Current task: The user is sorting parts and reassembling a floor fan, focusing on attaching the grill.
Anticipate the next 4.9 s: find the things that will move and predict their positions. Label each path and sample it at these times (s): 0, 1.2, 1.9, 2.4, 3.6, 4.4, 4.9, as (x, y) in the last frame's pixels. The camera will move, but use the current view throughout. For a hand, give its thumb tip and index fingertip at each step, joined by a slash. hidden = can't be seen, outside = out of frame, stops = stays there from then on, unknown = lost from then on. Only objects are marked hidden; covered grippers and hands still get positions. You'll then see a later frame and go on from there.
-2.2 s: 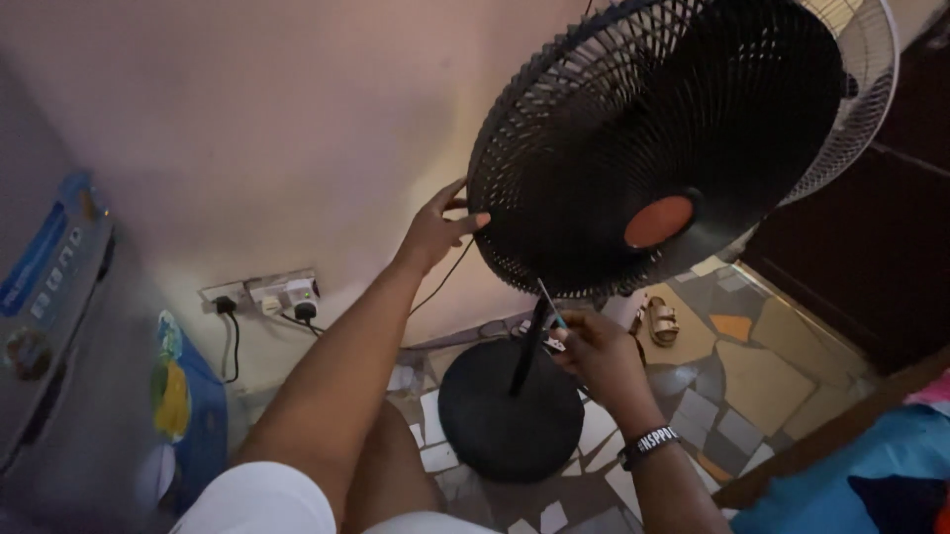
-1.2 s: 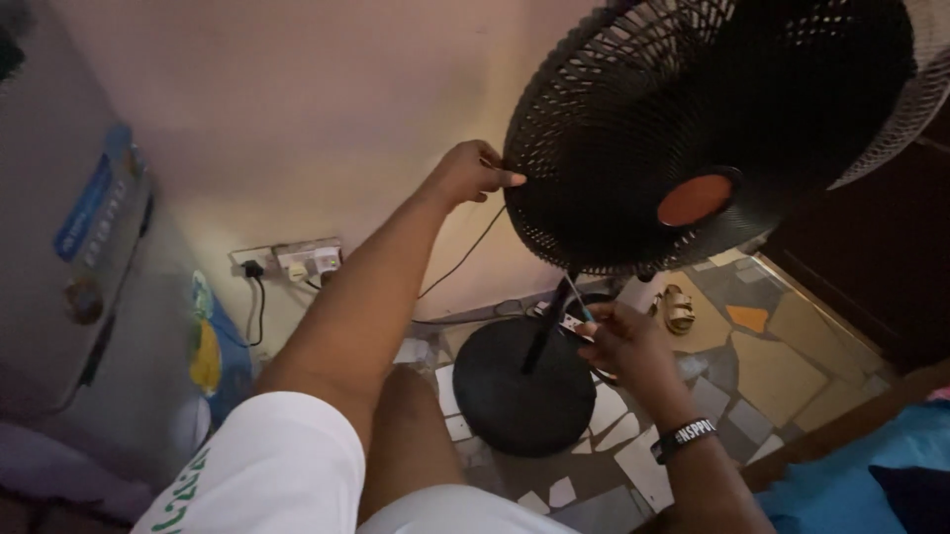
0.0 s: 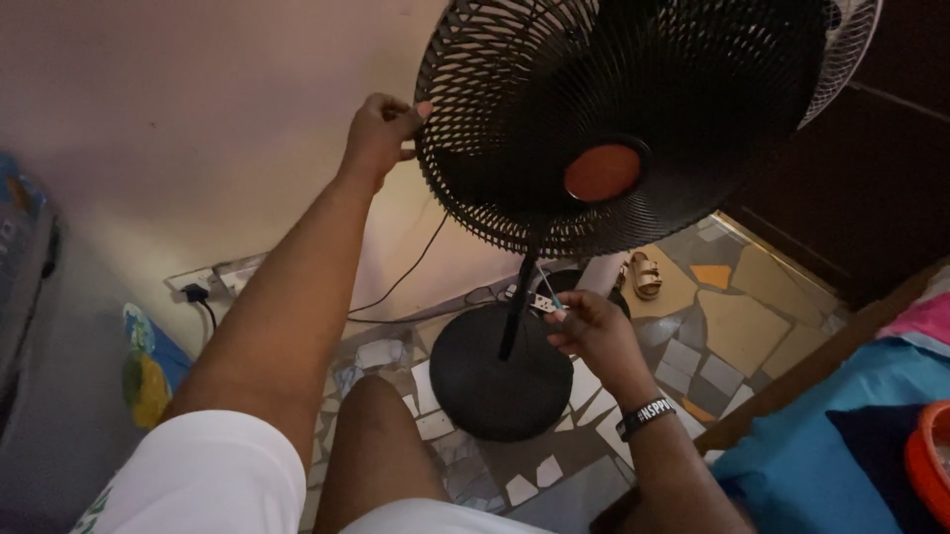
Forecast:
black pedestal fan with orange grill cap: (616, 111) (621, 103) (623, 104) (643, 105) (649, 78) (645, 74) (637, 63)
small teal-handled screwdriver: (555, 298) (534, 293) (501, 261) (507, 252) (485, 167) stops
left hand: (428, 106)/(408, 111) (461, 136)/(428, 93) (462, 108)/(432, 90) (493, 109)/(463, 105) (527, 98)/(488, 106) stops
right hand: (565, 314)/(560, 300) (548, 311)/(543, 301) (507, 276)/(501, 265) (513, 263)/(507, 262) (485, 167)/(484, 178) stops

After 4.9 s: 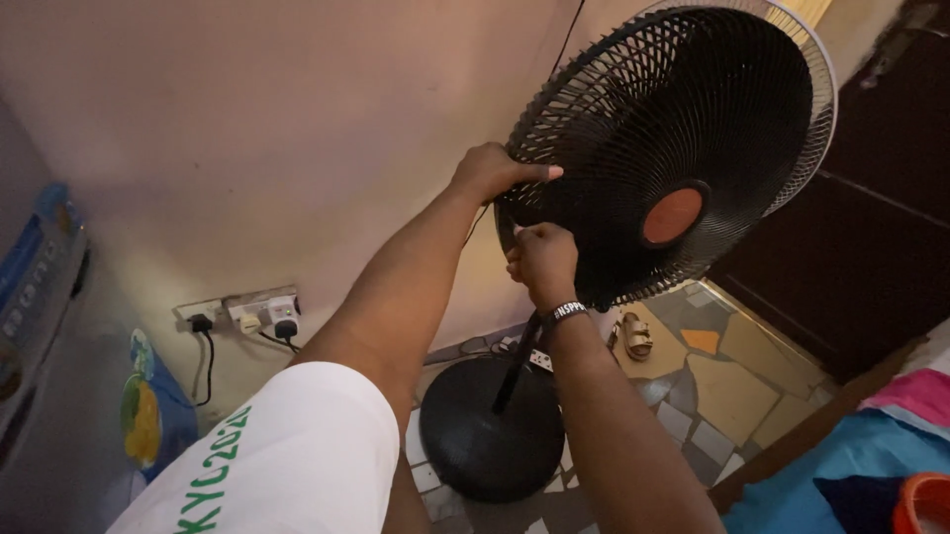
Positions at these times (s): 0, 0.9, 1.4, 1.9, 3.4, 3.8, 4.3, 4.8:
black pedestal fan with orange grill cap: (653, 156) (653, 165) (638, 170) (646, 172) (648, 175) (652, 178) (654, 179) (654, 198)
small teal-handled screwdriver: (517, 225) (504, 252) (502, 273) hidden (500, 269) (503, 274) (533, 284) (539, 285)
left hand: (558, 181)/(516, 180) (560, 197)/(513, 186) (546, 225)/(495, 203) (549, 233)/(494, 202) (496, 256)/(496, 256) (493, 248)/(489, 250) (544, 247)/(512, 189) (551, 252)/(530, 192)
right hand: (522, 230)/(516, 240) (510, 252)/(514, 256) (510, 277)/(503, 278) (510, 264)/(511, 268) (514, 265)/(493, 289) (505, 285)/(504, 303) (529, 295)/(525, 309) (536, 291)/(536, 311)

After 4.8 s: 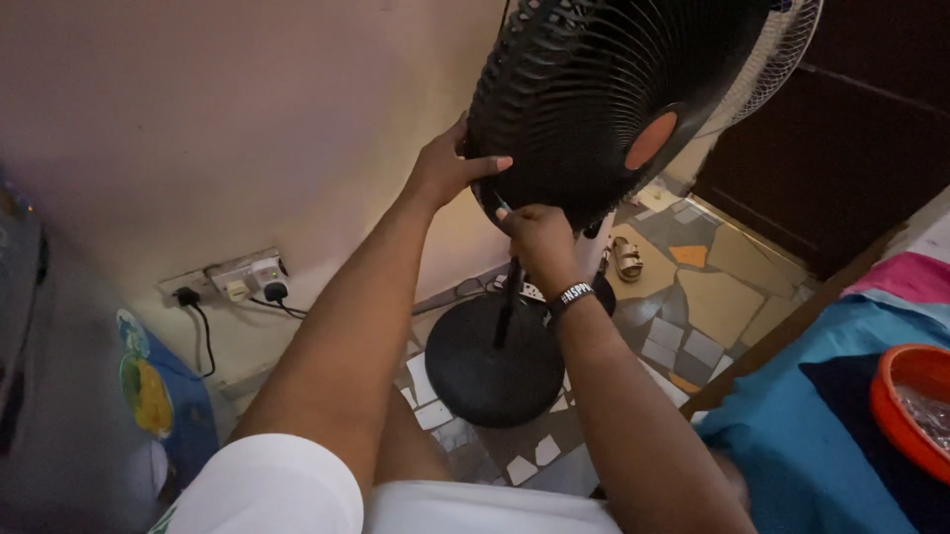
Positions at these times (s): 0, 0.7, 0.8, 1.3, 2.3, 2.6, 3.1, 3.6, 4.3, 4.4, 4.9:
left hand: (511, 168)/(486, 108) (525, 150)/(492, 99) (525, 149)/(497, 101) (524, 154)/(497, 106) (522, 155)/(494, 108) stops
right hand: (501, 211)/(503, 232) (521, 208)/(513, 228) (522, 207)/(516, 225) (516, 202)/(511, 217) stops

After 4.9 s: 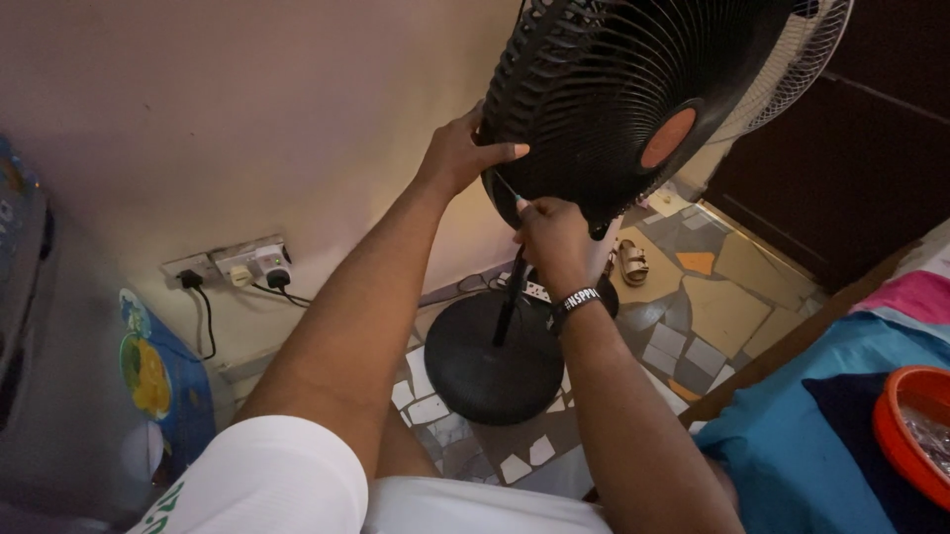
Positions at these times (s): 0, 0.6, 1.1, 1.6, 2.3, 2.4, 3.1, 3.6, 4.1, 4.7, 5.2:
black pedestal fan with orange grill cap: (626, 98) (627, 97) (628, 98) (624, 97) (627, 76) (630, 79) (630, 67) stops
small teal-handled screwdriver: (518, 197) (520, 200) (519, 195) (520, 196) (510, 212) (506, 212) (511, 212) (513, 214) (517, 217) stops
left hand: (528, 158)/(501, 105) (527, 158)/(500, 105) (528, 157)/(501, 105) (527, 157)/(498, 100) (524, 166)/(493, 116) (523, 168)/(492, 119) (508, 195)/(491, 168) (510, 195)/(474, 153) (510, 196)/(479, 154) (522, 198)/(485, 157) (511, 204)/(483, 181)
right hand: (523, 204)/(519, 216) (524, 204)/(518, 215) (525, 205)/(517, 220) (521, 201)/(523, 212) (510, 220)/(520, 226) (508, 221)/(521, 230) (515, 220)/(522, 227) (515, 218)/(520, 224) (524, 222)/(519, 241) (525, 229)/(543, 233) (536, 215)/(519, 238)

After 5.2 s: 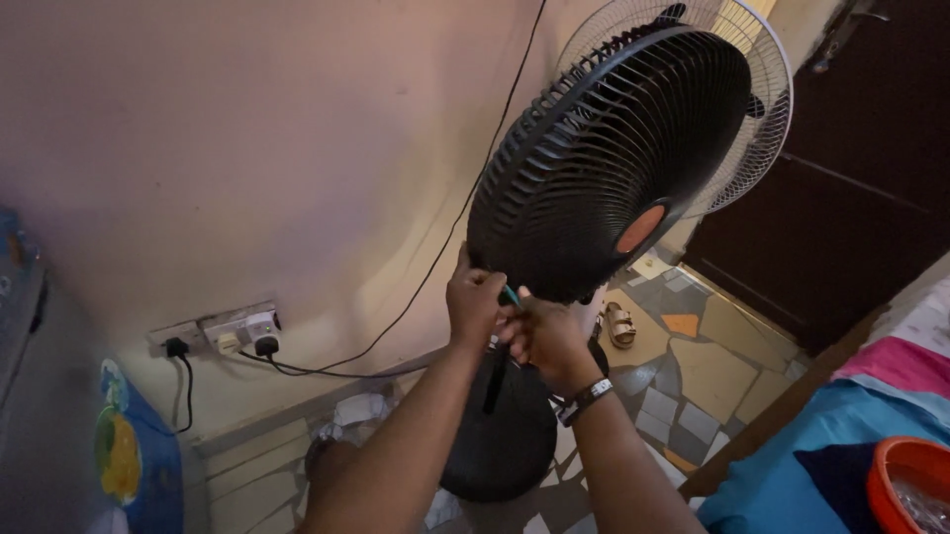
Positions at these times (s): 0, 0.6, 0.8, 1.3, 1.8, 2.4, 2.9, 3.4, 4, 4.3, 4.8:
left hand: (500, 279)/(474, 257) (497, 273)/(495, 275) (497, 274)/(484, 263) (500, 272)/(500, 285) (502, 273)/(474, 249) (481, 271)/(486, 277) (481, 263)/(488, 273) (484, 268)/(485, 271) (481, 264)/(481, 263) (484, 267)/(484, 266) (473, 261)/(475, 257)
right hand: (525, 292)/(509, 313) (503, 295)/(511, 310) (519, 292)/(506, 312) (514, 311)/(517, 306) (508, 298)/(523, 305) (511, 300)/(524, 304) (512, 292)/(524, 294) (516, 294)/(524, 291) (522, 298)/(530, 296) (522, 297)/(528, 297) (527, 295)/(516, 302)

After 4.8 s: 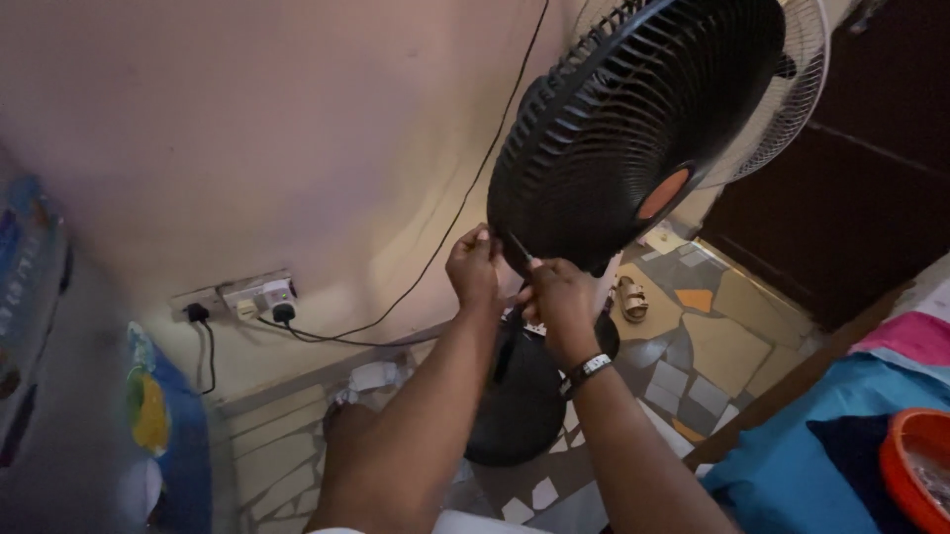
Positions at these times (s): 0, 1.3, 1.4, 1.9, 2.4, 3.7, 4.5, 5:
black pedestal fan with orange grill cap: (631, 126) (532, 346) stops
small teal-handled screwdriver: (528, 257) (527, 286) (528, 290) (540, 376) hidden (565, 421) (894, 526) (887, 532)
left hand: (485, 230)/(487, 226) (502, 257)/(479, 230) (506, 262)/(483, 234) (526, 357)/(514, 351) (500, 436)/(497, 440) (561, 416)/(564, 423) (841, 487)/(839, 485) (840, 501)/(840, 497)
right hand: (539, 263)/(528, 271) (542, 291)/(536, 291) (543, 295)/(538, 294) (548, 385)/(547, 378) (506, 493)/(506, 492) (557, 441)/(559, 440) (887, 533)/(883, 528) (888, 533)/(884, 532)

